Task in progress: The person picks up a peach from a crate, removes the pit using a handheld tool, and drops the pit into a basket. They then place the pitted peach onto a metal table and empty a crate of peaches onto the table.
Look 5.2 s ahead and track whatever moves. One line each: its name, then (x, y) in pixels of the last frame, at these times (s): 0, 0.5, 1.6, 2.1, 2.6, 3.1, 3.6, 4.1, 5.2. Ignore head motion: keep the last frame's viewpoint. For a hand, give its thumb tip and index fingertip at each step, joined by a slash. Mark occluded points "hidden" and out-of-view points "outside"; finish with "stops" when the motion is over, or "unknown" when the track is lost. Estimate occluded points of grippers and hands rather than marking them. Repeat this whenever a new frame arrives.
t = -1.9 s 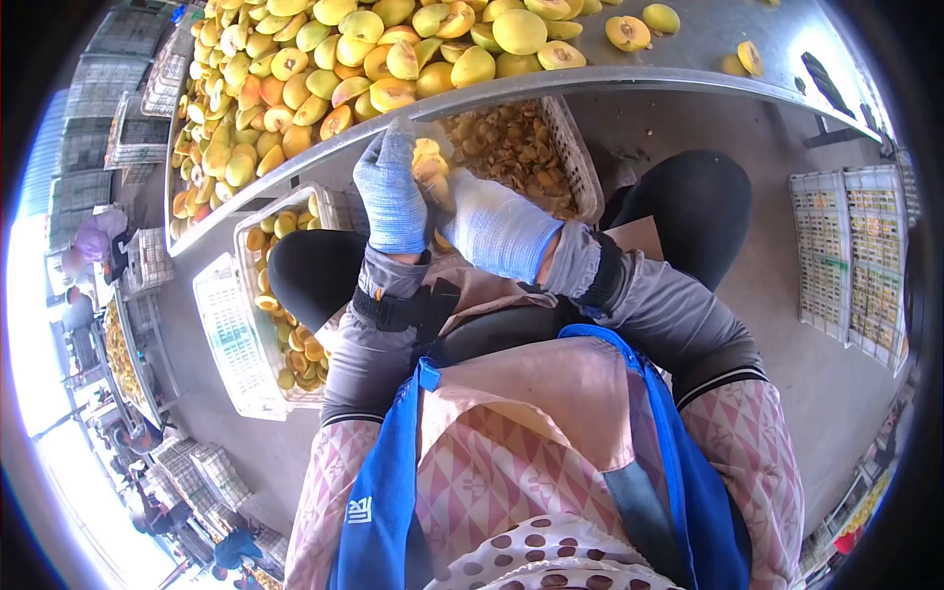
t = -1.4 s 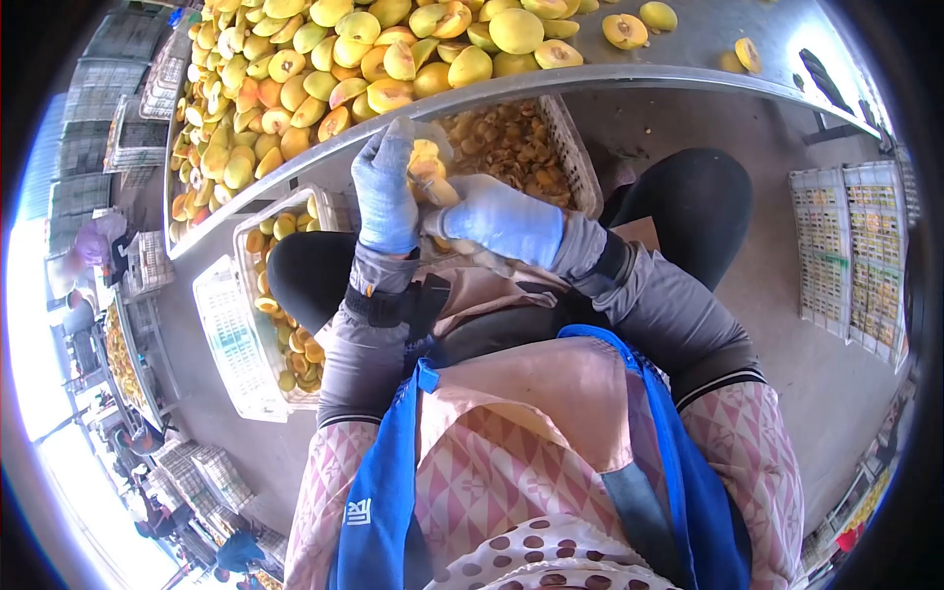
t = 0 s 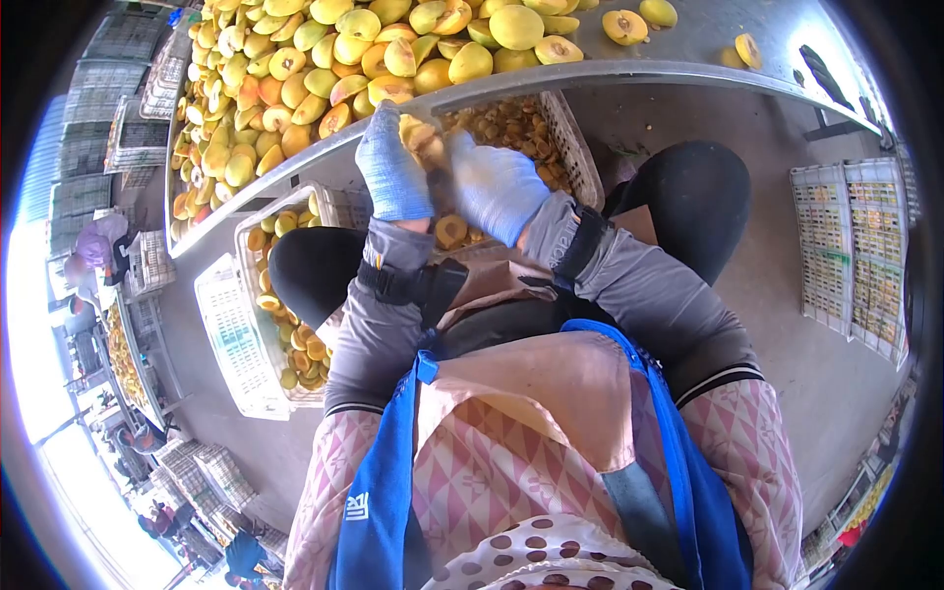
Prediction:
pitting knife: (437, 159) (456, 137) (439, 184) (433, 199) (465, 185) (461, 189) (472, 138) (486, 78) (473, 106)
yellow peach half: (417, 139) (374, 156) hidden hidden hidden hidden hidden hidden hidden
yellow peach half: (400, 58) (400, 58) (400, 58) (400, 58) (400, 58) (400, 58) (393, 44) (434, 79) (417, 107)
peach pit: hidden (433, 112) (417, 167) (400, 190) (442, 171) hidden hidden hidden hidden
left hand: (382, 109)/(406, 109) (314, 134)/(378, 111) (307, 335)/(305, 327) (380, 208)/(366, 190) (447, 178)/(444, 157) (437, 164)/(438, 152) (411, 54)/(386, 32) (438, 101)/(408, 49) (365, 97)/(407, 74)
right hand: (447, 169)/(458, 163) (446, 162)/(470, 131) (421, 208)/(442, 178) (435, 213)/(447, 190) (486, 190)/(483, 177) (462, 207)/(468, 179) (469, 158)/(485, 129) (459, 104)/(465, 93) (468, 114)/(468, 137)

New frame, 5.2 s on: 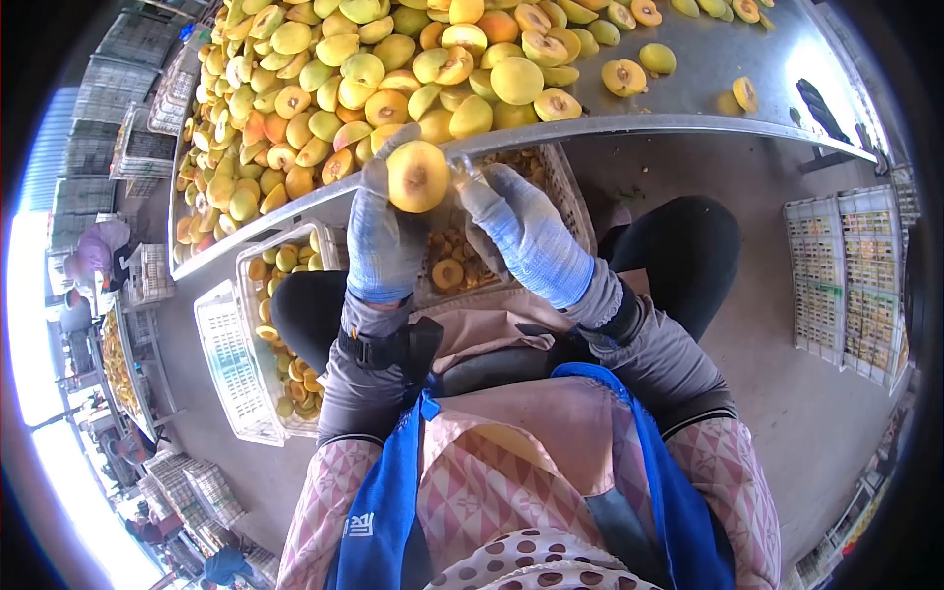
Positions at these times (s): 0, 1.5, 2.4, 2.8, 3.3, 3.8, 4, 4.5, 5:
pitting knife: (470, 180) (450, 210) (454, 231) (456, 232) (483, 248) (435, 233) (433, 232) (461, 258) (466, 199)
yellow peach half: (417, 176) (443, 184) (451, 201) (446, 202) (435, 203) (407, 215) (393, 219) hidden hidden
left hand: (368, 168)/(409, 138) (436, 182)/(425, 157) (420, 173)/(449, 175) (425, 187)/(435, 175) (386, 180)/(428, 165) (368, 196)/(395, 182) (368, 205)/(372, 186) (258, 260)/(252, 254) (400, 146)/(377, 117)
right hand: (465, 191)/(466, 207) (449, 244)/(465, 219) (447, 257)/(453, 243) (449, 250)/(455, 254) (470, 227)/(465, 258) (456, 251)/(460, 229) (453, 254)/(450, 235) (481, 268)/(486, 253) (462, 225)/(485, 200)

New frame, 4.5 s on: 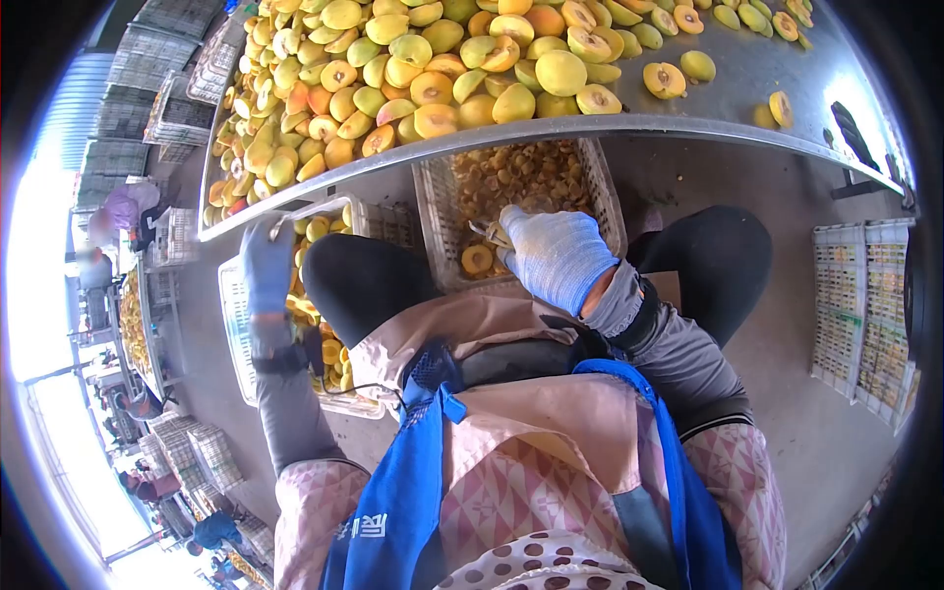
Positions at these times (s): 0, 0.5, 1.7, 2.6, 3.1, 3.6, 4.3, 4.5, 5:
pitting knife: (494, 236) (505, 178) (489, 179) (488, 202) (489, 205) (493, 214) (514, 234) (527, 232) (500, 238)
yellow peach half: (435, 121) (434, 115) (469, 170) (473, 182) (475, 181) (484, 186) (493, 182) (471, 184) (273, 272)
peach pit: hidden hidden hidden hidden hidden hidden hidden (493, 198) (482, 224)
left hand: (291, 223)/(285, 216) (442, 125)/(422, 96) (465, 152)/(459, 131) (452, 148)/(475, 141) (445, 150)/(464, 145) (457, 146)/(485, 153) (473, 147)/(493, 153) (438, 146)/(475, 147) (265, 249)/(263, 236)
right hand: (513, 248)/(520, 233) (499, 202)/(523, 181) (481, 208)/(507, 190) (487, 234)/(501, 204) (477, 239)/(484, 210) (475, 236)/(480, 241) (501, 207)/(498, 246) (512, 211)/(517, 251) (507, 251)/(520, 232)

